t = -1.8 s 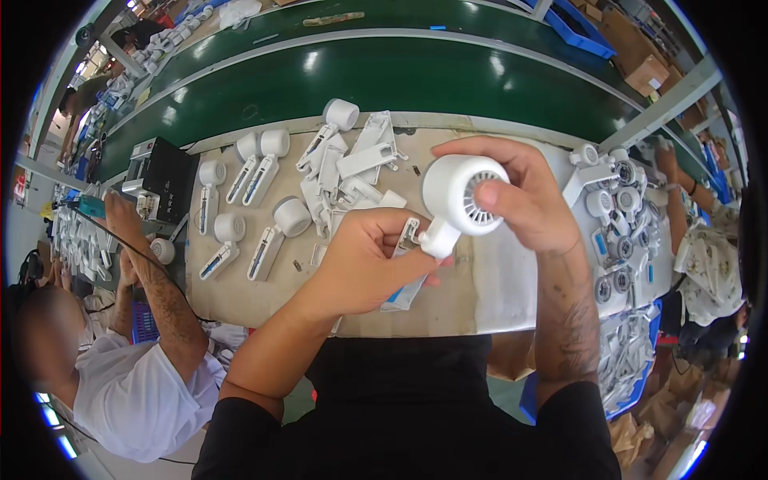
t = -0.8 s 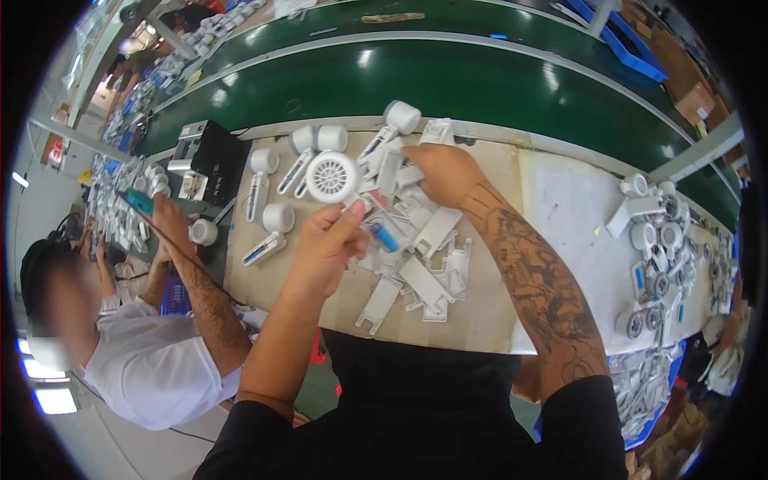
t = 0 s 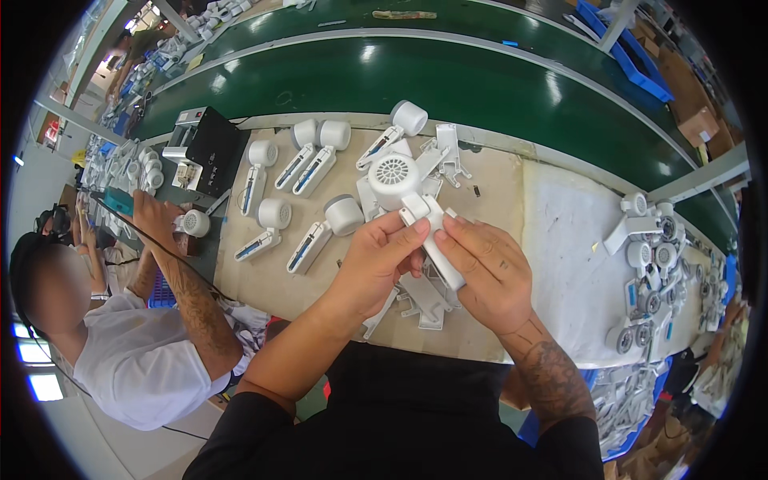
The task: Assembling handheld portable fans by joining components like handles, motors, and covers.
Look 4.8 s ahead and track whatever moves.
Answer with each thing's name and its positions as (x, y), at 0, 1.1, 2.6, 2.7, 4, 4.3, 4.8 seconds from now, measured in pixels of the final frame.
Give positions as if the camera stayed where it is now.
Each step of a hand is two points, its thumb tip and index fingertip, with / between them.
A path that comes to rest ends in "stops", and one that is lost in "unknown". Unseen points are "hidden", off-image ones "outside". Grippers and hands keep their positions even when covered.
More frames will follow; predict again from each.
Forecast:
white handheld fan with blue battery: (413, 206) (184, 161) hidden hidden hidden hidden hidden
white handheld fan with blue battery: hidden hidden (497, 265) (495, 279) (505, 244) (491, 255) (515, 244)
left hand: (423, 222)/(434, 225) (191, 185)/(177, 184) (502, 264)/(505, 250) (499, 274)/(503, 260) (486, 258)/(493, 253) (465, 243)/(488, 245) (481, 244)/(491, 238)
right hand: (458, 260)/(443, 239) (629, 269)/(630, 264) (562, 248)/(552, 227) (553, 229)/(534, 216) (541, 228)/(549, 160) (534, 236)/(519, 178) (549, 257)/(554, 186)

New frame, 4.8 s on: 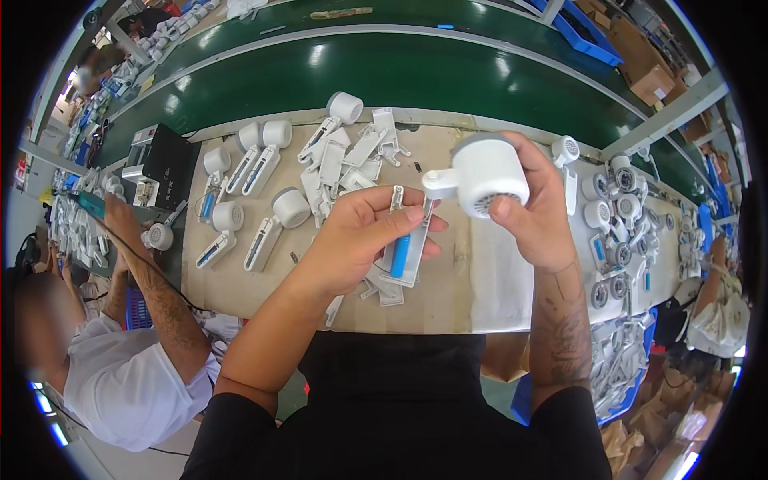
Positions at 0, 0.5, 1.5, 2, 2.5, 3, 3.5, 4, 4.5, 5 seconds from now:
white handheld fan with blue battery: (450, 202) (455, 209) (290, 182) (319, 165) (356, 169) (345, 184) (355, 222) (158, 238) (169, 240) (181, 194)
white handheld fan with blue battery: (599, 281) (599, 281) (599, 281) (599, 281) (599, 281) (599, 281) (599, 281) (601, 278) (571, 267) (578, 263)
white plastic handle cover: hidden hidden (388, 210) (411, 184) (395, 184) (372, 215) (388, 251) hidden hidden hidden
left hand: (416, 207)/(429, 202) (439, 227)/(446, 219) (290, 186)/(304, 187) (299, 163)/(338, 170) (344, 174)/(377, 183) (324, 192)/(344, 181) (349, 236)/(359, 229) (181, 255)/(170, 274) (176, 247)/(169, 253) (190, 208)/(184, 207)
right hand: (482, 205)/(481, 139) (490, 201)/(475, 136) (418, 206)/(401, 194) (442, 198)/(437, 179) (427, 205)/(430, 196) (400, 242)/(416, 205) (406, 261)/(401, 265) (595, 276)/(612, 273) (558, 284)/(588, 275) (553, 269)/(591, 264)

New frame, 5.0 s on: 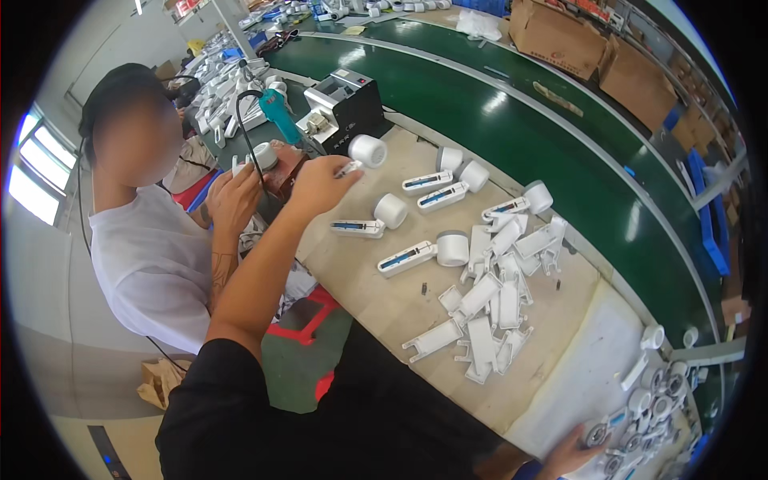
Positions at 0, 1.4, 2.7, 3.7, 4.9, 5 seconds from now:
white handheld fan with blue battery: (361, 156) (382, 177) stops
white handheld fan with blue battery: (600, 430) (548, 332) (540, 328) (491, 261) (472, 250) (472, 251)
left hand: (360, 174)/(351, 167) (538, 303)/(553, 311) (543, 351)/(542, 352) (510, 281)/(523, 263) (490, 267)/(502, 236) (490, 270)/(500, 238)
right hand: (583, 423)/(609, 436) (545, 365)/(582, 317) (570, 316)/(566, 288) (521, 295)/(530, 284) (508, 279)/(514, 261) (507, 282)/(513, 263)

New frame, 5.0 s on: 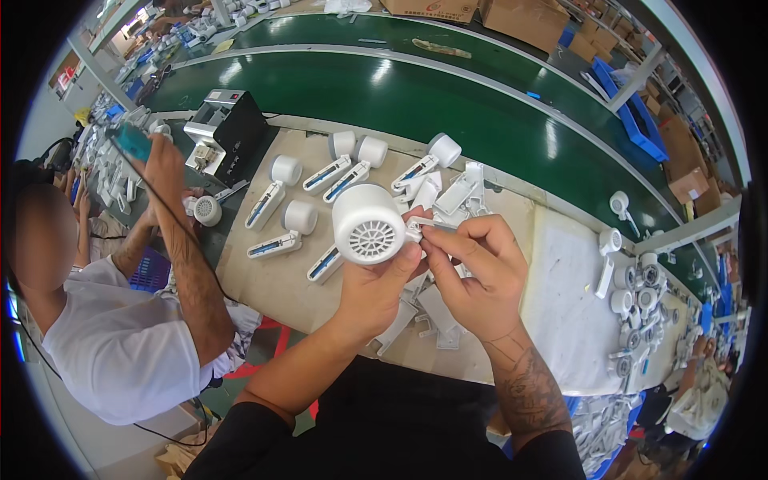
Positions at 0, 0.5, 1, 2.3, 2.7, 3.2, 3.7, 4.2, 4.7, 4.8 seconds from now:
white handheld fan with blue battery: (389, 230) (391, 240) (356, 211) (413, 243) (407, 221) (418, 222) (409, 222) (382, 211) (277, 132) (281, 135)
white plastic handle cover: hidden hidden (452, 200) (469, 270) (542, 234) (470, 244) (466, 246) (407, 246) hidden hidden
left hand: (412, 246)/(412, 208) (410, 253)/(409, 213) (353, 217)/(376, 203) (432, 254)/(427, 218) (417, 229)/(424, 205) (420, 228)/(441, 205) (432, 235)/(427, 204) (388, 220)/(383, 211) (271, 146)/(262, 136) (273, 149)/(265, 141)
right hand: (435, 250)/(433, 231) (430, 251)/(426, 235) (472, 200)/(459, 190) (469, 278)/(455, 242) (555, 227)/(568, 181) (487, 254)/(505, 243) (526, 239)/(520, 236) (463, 299)/(462, 299) (570, 270)/(571, 280) (587, 227)/(592, 229)

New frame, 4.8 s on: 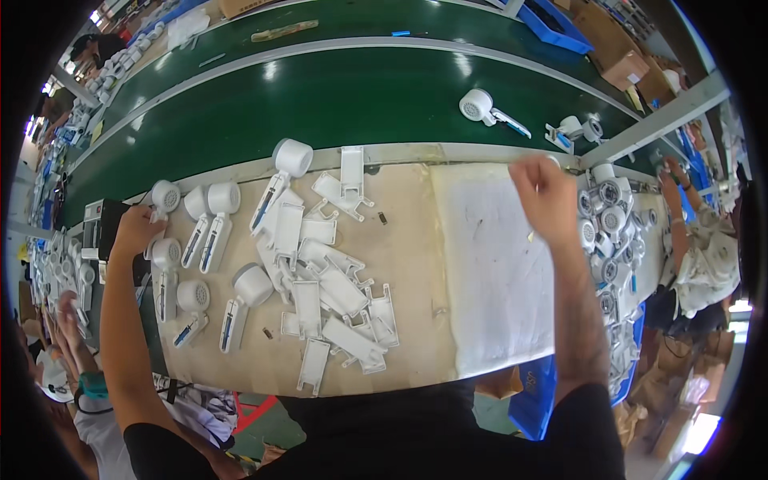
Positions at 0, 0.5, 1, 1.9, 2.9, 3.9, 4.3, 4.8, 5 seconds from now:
white handheld fan with blue battery: (488, 112) (469, 105) (434, 291) (416, 327) (212, 286) (266, 302) (230, 281) (265, 287) (267, 288)
white plastic handle cover: hidden hidden hidden hidden hidden hidden (384, 259) (317, 301) (318, 302)
left hand: (160, 226)/(151, 220) (219, 234)/(222, 221) (392, 235)/(454, 259) (414, 306)/(423, 295) (201, 288)/(239, 261) (266, 291)/(311, 291) (227, 278)/(259, 263) (241, 284)/(299, 251) (242, 291)/(296, 256)
right hand: (509, 172)/(516, 171) (455, 99)/(472, 78) (486, 208)/(465, 165) (441, 256)/(432, 204) (326, 239)/(329, 231) (318, 243)/(331, 212) (387, 260)/(391, 242) (330, 311)/(322, 281) (332, 309)/(325, 280)

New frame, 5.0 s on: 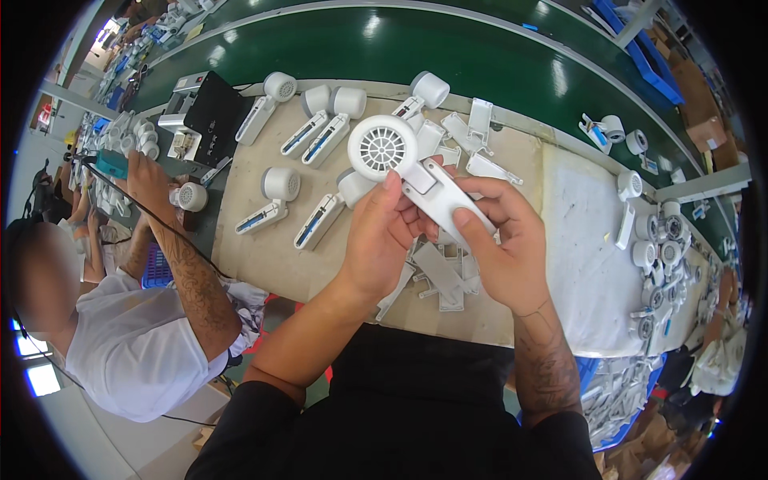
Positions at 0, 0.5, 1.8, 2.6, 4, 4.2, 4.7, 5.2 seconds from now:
white handheld fan with blue battery: (408, 172) (397, 159) (238, 117) (273, 136) stops
white handheld fan with blue battery: (605, 131) (605, 131) (605, 131) (578, 79) (685, 305) (683, 312) (612, 283) (393, 201)
white plastic handle cover: (449, 204) (502, 195) (249, 155) hidden hidden hidden hidden hidden
left hand: (378, 168)/(431, 160) (430, 198)/(431, 154) (256, 132)/(246, 140) (267, 123)/(262, 117) (524, 261)/(529, 255) (527, 269)/(524, 267) (530, 284)/(527, 275) (373, 206)/(392, 194)
right hand: (462, 213)/(461, 186) (517, 204)/(514, 174) (576, 151)/(567, 154) (582, 119)/(586, 94) (600, 220)/(604, 173) (614, 225)/(611, 174) (546, 216)/(546, 176) (500, 197)/(500, 162)

